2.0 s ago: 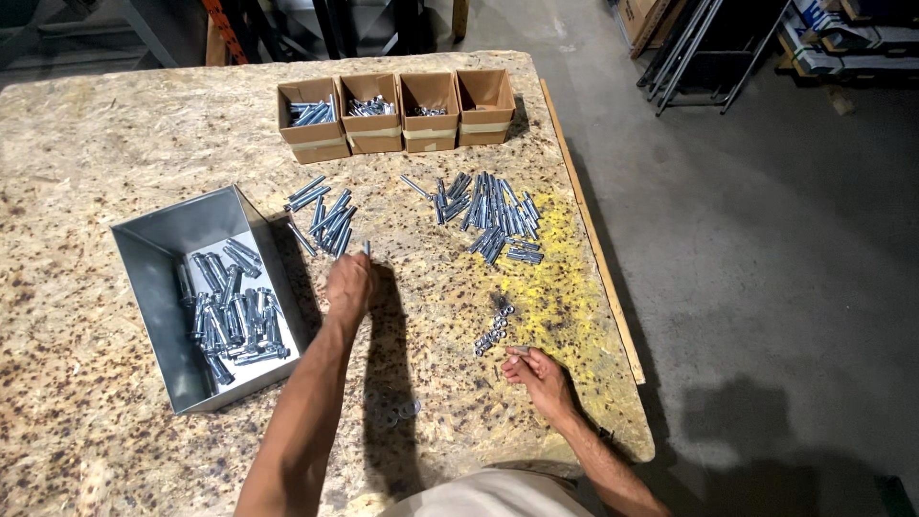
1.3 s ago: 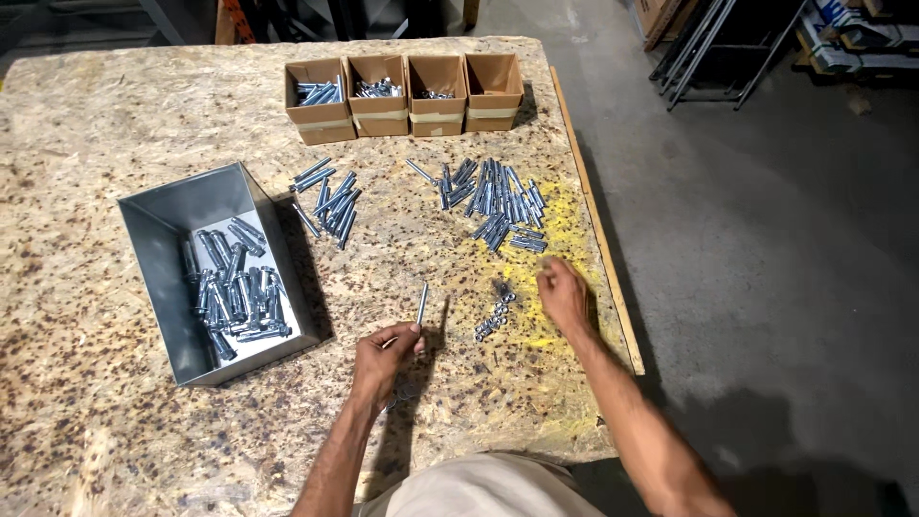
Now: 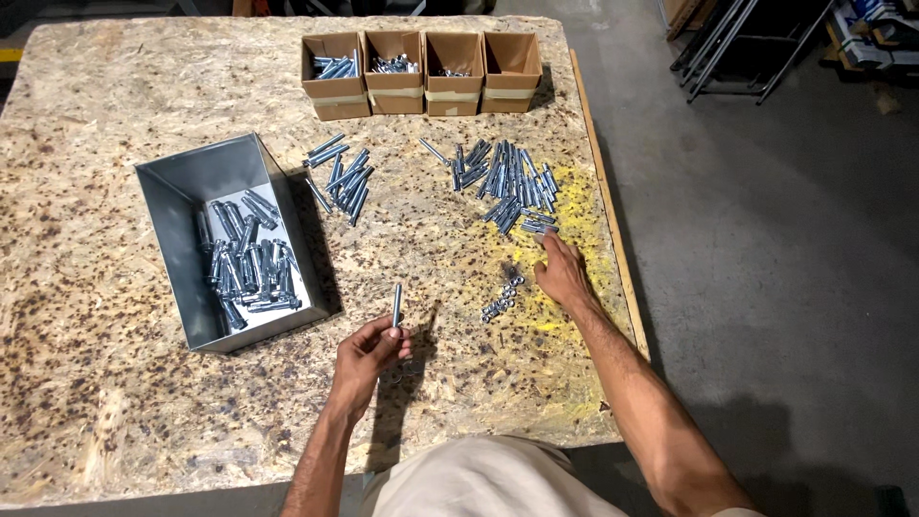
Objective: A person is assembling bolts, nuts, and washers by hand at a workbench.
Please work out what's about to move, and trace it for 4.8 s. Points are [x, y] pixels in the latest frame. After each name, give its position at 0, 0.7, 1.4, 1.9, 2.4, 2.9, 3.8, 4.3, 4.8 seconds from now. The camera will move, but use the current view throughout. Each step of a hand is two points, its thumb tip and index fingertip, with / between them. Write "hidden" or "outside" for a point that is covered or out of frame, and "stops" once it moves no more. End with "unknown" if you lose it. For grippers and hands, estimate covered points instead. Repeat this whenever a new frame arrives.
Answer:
steel anchor bolt: [396, 306] [409, 298] [418, 307] [418, 307] [428, 305] [443, 310] [451, 323] [393, 313] [388, 316]
slotted metal sleeve: [538, 228] [523, 261] [502, 292] [507, 288] [508, 285] [501, 286] [465, 319] [394, 314] [387, 318]
left hand: [395, 333]/[395, 320] [406, 325]/[408, 311] [413, 334]/[415, 318] [412, 334]/[414, 319] [416, 328]/[417, 313] [427, 334]/[431, 317] [439, 337]/[436, 313] [381, 328]/[371, 309] [373, 333]/[364, 313]
right hand: [537, 262]/[535, 238] [524, 273]/[527, 259] [508, 297]/[506, 285] [503, 299]/[506, 279] [504, 293]/[508, 274] [499, 300]/[504, 278] [468, 334]/[471, 294] [413, 360]/[410, 348] [400, 360]/[398, 355]

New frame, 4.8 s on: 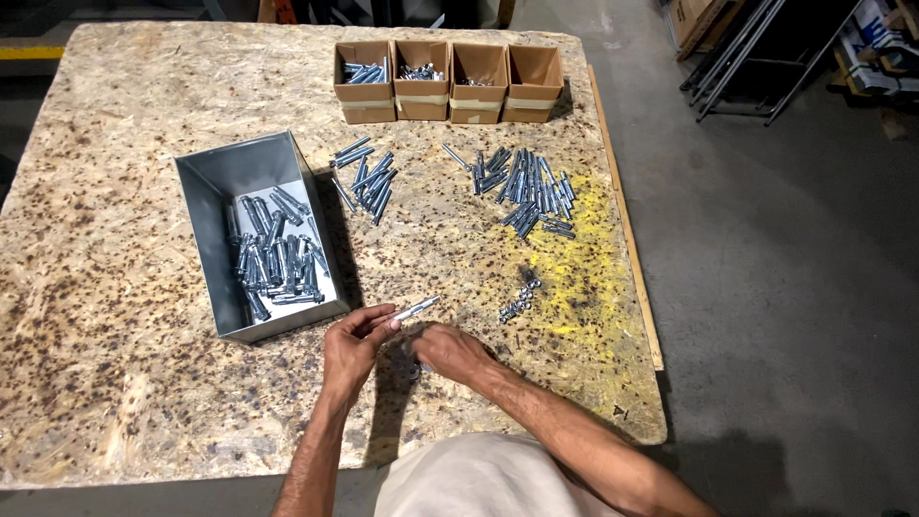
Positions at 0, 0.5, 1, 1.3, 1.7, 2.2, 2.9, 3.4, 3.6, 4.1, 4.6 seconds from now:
steel anchor bolt: [412, 310] [440, 304] [448, 304] [444, 303] [438, 305] [439, 308] [454, 310] stops
slotted metal sleeve: [412, 312] [441, 304] [450, 303] [445, 303] [439, 305] [441, 306] [457, 310] stops
flat steel washer: hidden [464, 293] [472, 294] [463, 297] [456, 298] [458, 300] [475, 305] [482, 304] stops
left hand: [397, 326]/[388, 307] [425, 321]/[416, 302] [433, 317]/[425, 299] [433, 320]/[424, 300] [424, 320]/[414, 299] [425, 321]/[415, 300] [439, 324]/[429, 302] stops
right hand: [418, 357]/[416, 352] [473, 301]/[473, 285] [475, 303]/[478, 280] [518, 288]/[518, 266] [510, 331]/[505, 323] [508, 327]/[505, 330] [487, 310]/[484, 293] [499, 292]/[499, 308] [497, 315]/[491, 291] [504, 306]/[500, 313] [496, 301]/[499, 296]

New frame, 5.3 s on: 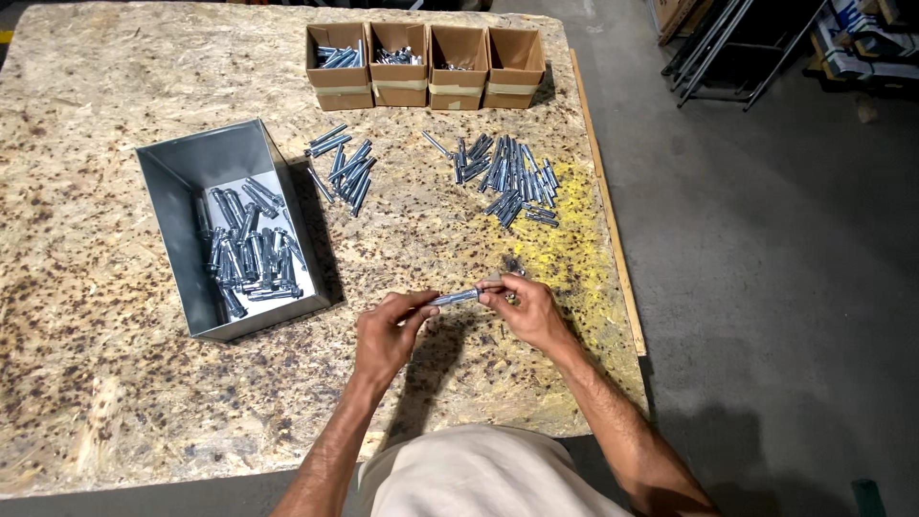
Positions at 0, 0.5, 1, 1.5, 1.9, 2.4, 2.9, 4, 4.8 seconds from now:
steel anchor bolt: [362, 197] [362, 197] [362, 197] [362, 197] [362, 197] [362, 197] hidden [451, 269] [484, 309]
left hand: [432, 314]/[430, 295] [434, 305]/[444, 307] [442, 313]/[448, 305] [287, 268]/[289, 250] [254, 267]/[233, 264] [249, 261]/[244, 249] [357, 203]/[357, 195] [445, 294]/[445, 290] [469, 334]/[470, 323]
right hand: [483, 300]/[482, 293] [495, 296]/[491, 283] [496, 297]/[490, 290] [512, 295]/[508, 266] [558, 297]/[561, 276] [511, 322]/[514, 299] [505, 329]/[490, 351] [523, 317]/[515, 312] [475, 327]/[476, 319]

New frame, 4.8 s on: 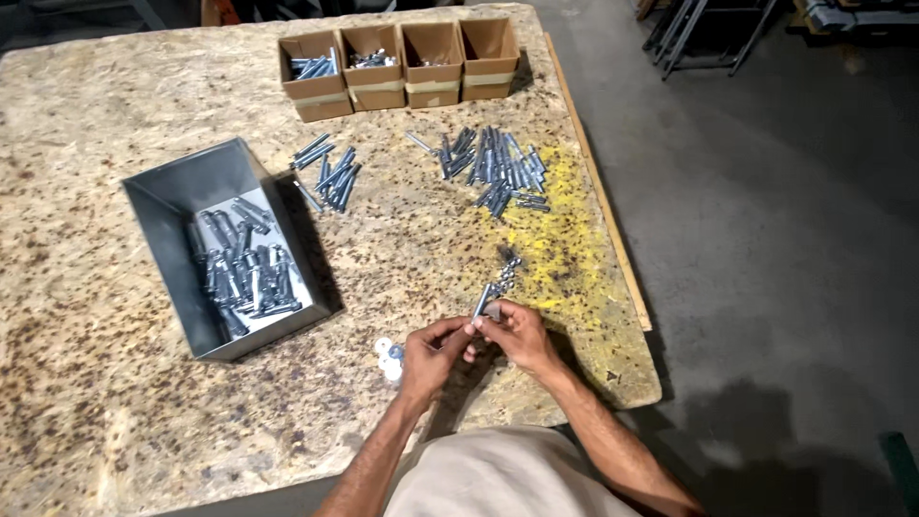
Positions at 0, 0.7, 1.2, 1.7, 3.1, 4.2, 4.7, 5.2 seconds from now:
steel anchor bolt: [481, 303] [480, 309] [478, 311] [481, 318] [501, 311] [512, 303] [527, 299] [513, 292]
left hand: [469, 329]/[470, 318] [472, 339]/[470, 325] [475, 346]/[472, 336] [472, 347]/[472, 341] [409, 350]/[408, 330] [421, 265]/[431, 268] [461, 220]/[475, 204] [446, 217]/[444, 208]
right hand: [475, 322]/[475, 314] [473, 326]/[473, 330] [470, 338]/[461, 330] [466, 339]/[460, 340] [501, 328]/[495, 315] [504, 329]/[501, 311] [518, 322]/[515, 304] [505, 318]/[504, 301]

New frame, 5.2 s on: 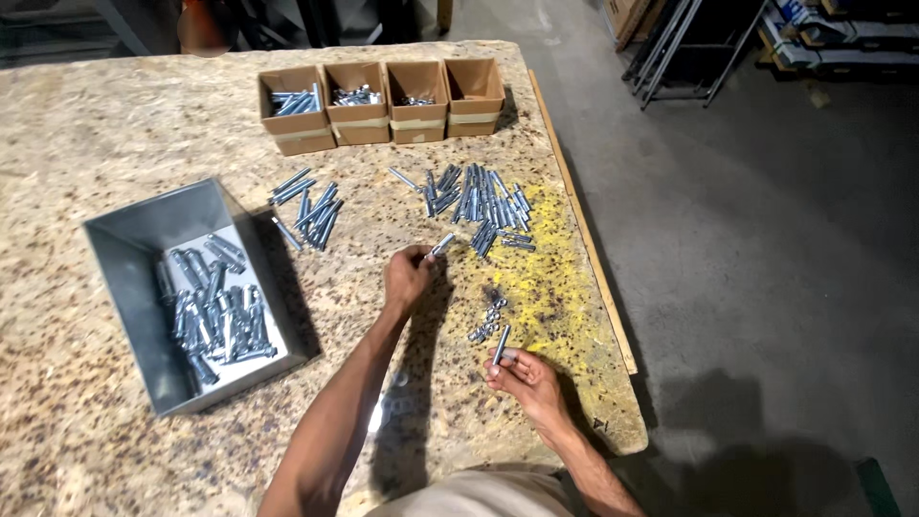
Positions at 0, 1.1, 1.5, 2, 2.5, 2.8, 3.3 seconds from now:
steel anchor bolt: [501, 345] [486, 363] [481, 355] [474, 360] [473, 356] [467, 361] [459, 366]
slotted metal sleeve: [441, 246] [432, 330] [431, 319] [423, 322] [435, 337] stops
left hand: [433, 260]/[431, 250] [428, 352]/[440, 341] [427, 341]/[438, 328] [424, 342]/[427, 335] [420, 350]/[426, 328] [425, 341]/[430, 324] [423, 332]/[428, 310]
right hand: [493, 373]/[492, 353] [479, 395]/[476, 370] [474, 385]/[471, 367] [472, 392]/[469, 367] [476, 387]/[474, 359] [473, 390]/[469, 363] [471, 394]/[466, 369]

